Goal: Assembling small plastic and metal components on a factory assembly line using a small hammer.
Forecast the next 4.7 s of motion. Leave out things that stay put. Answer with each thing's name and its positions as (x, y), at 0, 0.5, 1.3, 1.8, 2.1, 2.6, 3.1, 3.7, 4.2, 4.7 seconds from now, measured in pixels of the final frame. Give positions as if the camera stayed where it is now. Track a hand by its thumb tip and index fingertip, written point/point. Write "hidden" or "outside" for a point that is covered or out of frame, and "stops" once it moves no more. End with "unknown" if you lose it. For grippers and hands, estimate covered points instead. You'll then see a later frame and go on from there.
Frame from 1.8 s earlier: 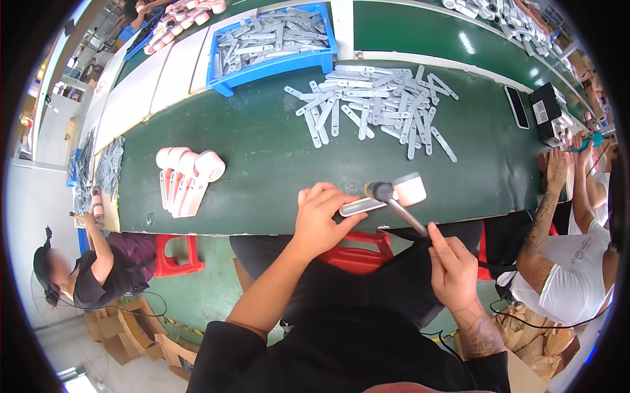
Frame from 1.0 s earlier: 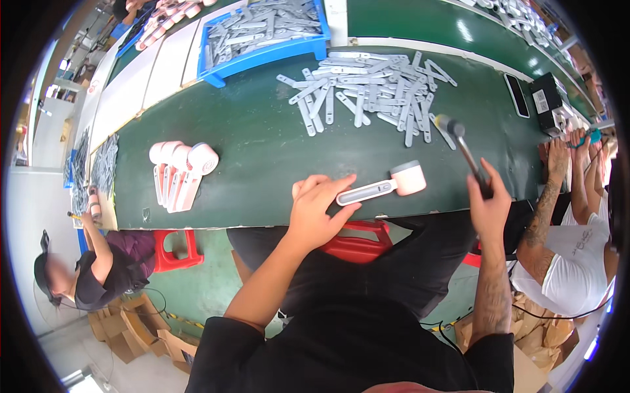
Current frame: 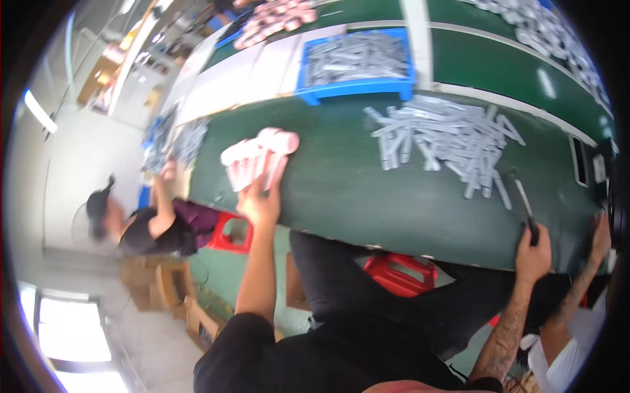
small mallet with yellow and black head: (525, 204) (488, 231) (498, 216) (487, 153) (479, 147) (544, 193) (590, 240) (549, 186) (505, 195) (476, 198)
pink handheld fan: hidden hidden (573, 190) (497, 166) (514, 162) (503, 235) (463, 230) (448, 225) (451, 229) (451, 231)
gray handle cover strip: (502, 192) (502, 192) (502, 192) (502, 192) (502, 192) (502, 192) (502, 192) (498, 189) (441, 214) (447, 227)
left hand: (273, 184)/(261, 177) (353, 210)/(352, 204) (391, 157)/(388, 149) (399, 157)/(394, 154) (397, 155)/(393, 153) (474, 259)/(484, 230) (431, 233)/(441, 222) (488, 179)/(488, 178) (425, 212)/(433, 206) (441, 230)/(452, 218)
right hand: (527, 226)/(533, 223) (512, 223)/(519, 237) (514, 219)/(521, 233) (508, 178)/(506, 143) (503, 163)/(511, 132) (525, 210)/(528, 226) (567, 241)/(565, 242) (530, 207)/(528, 214) (488, 220)/(494, 220) (478, 221)/(486, 221)

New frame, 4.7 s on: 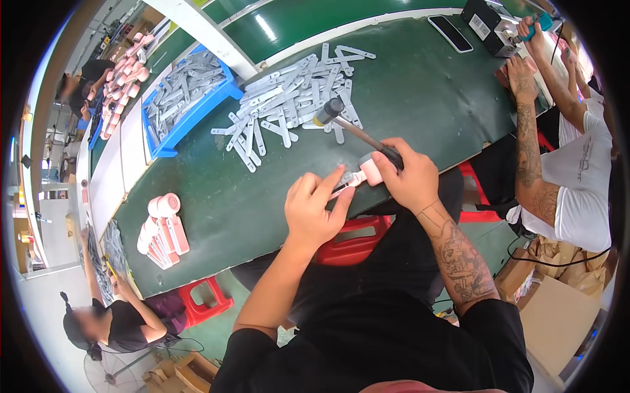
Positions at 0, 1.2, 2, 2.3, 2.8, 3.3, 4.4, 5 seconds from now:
small mallet with yellow and black head: (359, 135) (403, 180) (373, 201) (378, 192) (351, 205) (525, 162) (379, 57) (424, 111)
pink handheld fan: (358, 178) (365, 181) (366, 175) (367, 175) (363, 175) (358, 174) (185, 238) (182, 236)
pink handheld fan: hidden hidden hidden (399, 80) (399, 80) (399, 80) (416, 91) (407, 163)
left hand: (342, 186)/(343, 169) (352, 185)/(346, 184) (335, 204)/(325, 194) (335, 204)/(324, 193) (335, 204)/(310, 172) (341, 193)/(328, 163) (195, 248)/(177, 237) (313, 120)/(310, 112)
right hand: (374, 155)/(385, 148) (429, 218)/(418, 187) (419, 225)/(403, 199) (416, 219)/(399, 192) (399, 227)/(377, 203) (495, 178)/(499, 170) (415, 89)/(399, 69) (411, 149)/(438, 147)

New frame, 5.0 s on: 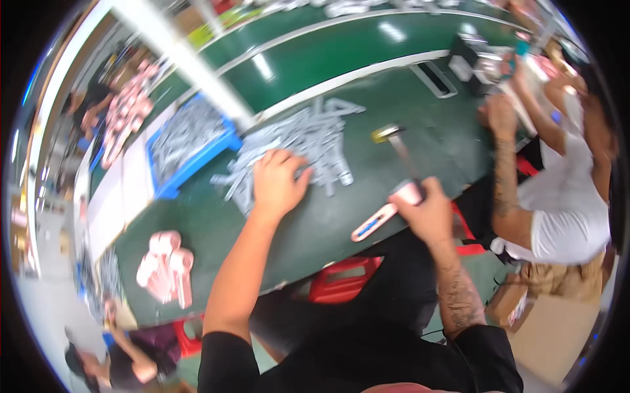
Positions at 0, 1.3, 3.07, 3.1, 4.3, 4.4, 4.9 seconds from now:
small mallet with yellow and black head: (406, 160) (311, 185) (320, 194) (321, 197) (326, 246) (330, 241) (301, 255)
pink handheld fan: (391, 209) (317, 225) stops
left hand: (304, 173)/(301, 165) (308, 237)/(311, 230) (307, 239)/(305, 234) (308, 239)/(305, 235) (298, 253)/(287, 243) (299, 253)/(288, 245) (299, 253)/(274, 228)
right hand: (394, 197)/(420, 192) (316, 220)/(330, 202) (333, 223)/(337, 205) (343, 227)/(342, 206) (372, 264)/(347, 245) (373, 264)/(349, 243) (352, 269)/(324, 253)

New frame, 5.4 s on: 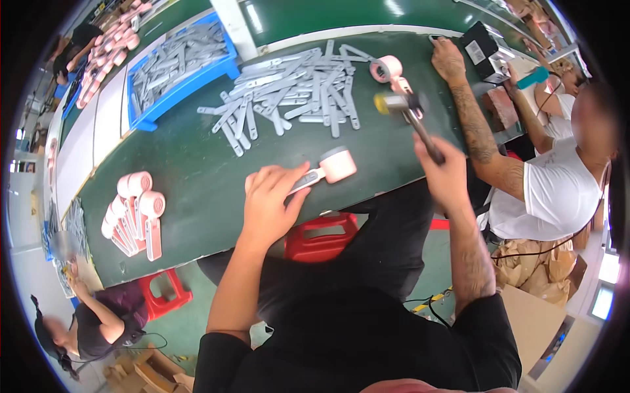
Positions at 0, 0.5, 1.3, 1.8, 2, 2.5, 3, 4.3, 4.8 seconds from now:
small mallet with yellow and black head: (415, 124) (390, 59) (520, 148) (404, 106) (376, 121) (329, 137) (320, 144) (320, 135) (364, 191)
pink handheld fan: (321, 172) (187, 231) (162, 223) stops
pink handheld fan: (396, 81) (412, 95) (384, 155) (380, 155) (367, 161) (330, 178) (319, 182) (324, 179) (329, 180)
gray handle cover strip: (303, 182) (184, 248) hidden hidden hidden hidden hidden hidden hidden
gray handle cover strip: hidden hidden hidden (327, 117) (303, 136) (306, 171) (307, 189) (312, 189) (312, 191)
left hand: (307, 194)/(303, 165) (188, 247)/(177, 238) (240, 168)/(235, 161) (320, 133)/(309, 132) (298, 150)/(293, 139) (298, 186)/(311, 171) (314, 190)/(313, 180) (315, 189)/(314, 182) (319, 189)/(314, 186)
right hand: (415, 146)/(417, 136) (410, 80)/(404, 73) (483, 137)/(483, 134) (402, 131)/(406, 117) (383, 145)/(388, 134) (341, 163)/(348, 151) (331, 166)/(338, 153) (337, 165)/(344, 152) (398, 222)/(390, 188)

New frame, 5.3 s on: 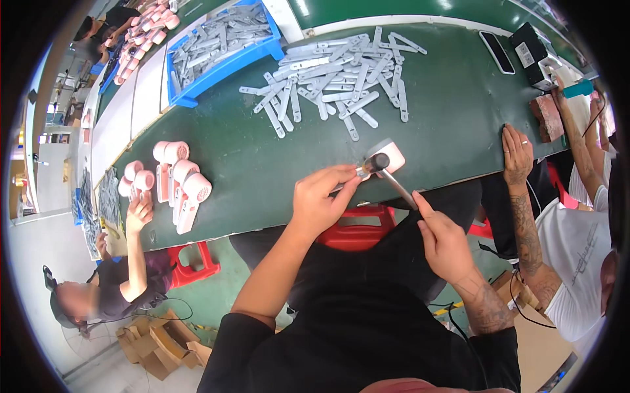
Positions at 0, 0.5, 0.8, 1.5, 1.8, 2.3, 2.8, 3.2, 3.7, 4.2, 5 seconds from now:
small mallet with yellow and black head: (397, 185) (399, 195) (398, 189) (347, 194) (502, 181) (511, 174) (371, 188) (383, 190) (475, 183) (463, 112) (428, 108)
pink handheld fan: (174, 162) (174, 162) (174, 162) (174, 162) (174, 162) (174, 162) (174, 162) (174, 162) (174, 162) (174, 162) (155, 152)
pink handheld fan: (183, 182) (183, 182) (183, 182) (183, 182) (183, 182) (183, 182) (183, 182) (183, 182) (183, 182) (183, 182) (166, 161)
pink handheld fan: (193, 199) (193, 199) (193, 199) (193, 199) (193, 199) (193, 199) (193, 199) (193, 199) (193, 199) (193, 199) (173, 172)
pink handheld fan: (367, 169) (368, 169) (366, 170) (368, 165) (353, 168) (364, 165) (363, 166) (365, 164) (369, 168) (261, 207) (191, 165)
gray handle cover strip: (349, 179) (343, 181) (345, 180) (350, 174) (329, 178) (339, 173) (343, 173) (344, 170) (353, 174) (255, 217) hidden
left hand: (354, 179)/(351, 175) (346, 190)/(338, 173) (348, 188)/(338, 176) (339, 190)/(319, 149) (324, 193)/(309, 159) (337, 185)/(328, 173) (336, 188)/(329, 174) (339, 186)/(330, 173) (353, 182)/(351, 166) (263, 221)/(250, 211) (196, 180)/(163, 164)
right hand: (424, 227)/(417, 194) (419, 230)/(415, 201) (415, 229)/(407, 198) (393, 226)/(373, 195) (485, 211)/(492, 195) (495, 206)/(496, 197) (394, 222)/(395, 204) (413, 222)/(415, 204) (467, 212)/(463, 205) (468, 140)/(473, 132) (441, 126)/(448, 122)

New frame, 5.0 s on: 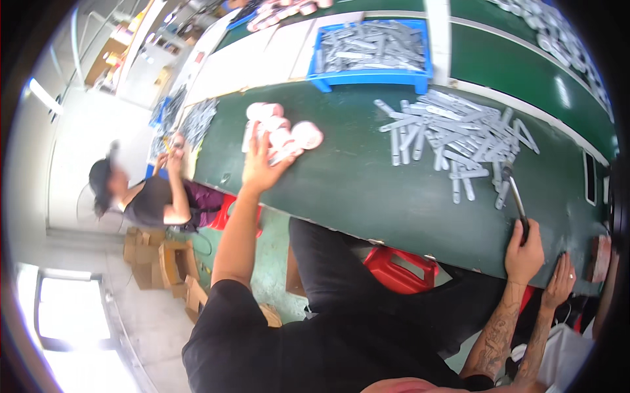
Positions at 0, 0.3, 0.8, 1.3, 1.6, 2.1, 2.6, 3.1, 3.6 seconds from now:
small mallet with yellow and black head: (517, 199) (503, 192) (561, 253) (561, 222) (509, 191) (505, 202) (503, 196) (498, 218) (474, 234)
pink handheld fan: (296, 144) (270, 123) (272, 133) stops
left hand: (292, 158)/(268, 128) (262, 134)/(247, 121) (310, 181)/(303, 166) (319, 178)/(313, 171) (326, 171)/(316, 161) (370, 289)/(377, 277) (429, 252)/(434, 228) (432, 243)/(425, 227) (436, 253)/(442, 240)
right hand: (520, 221)/(526, 219) (506, 212)/(515, 214) (545, 272)/(544, 273) (547, 247)/(549, 254) (517, 213)/(524, 216) (513, 223)/(522, 223) (511, 218)/(517, 216) (515, 225)/(523, 233) (496, 235)/(508, 243)

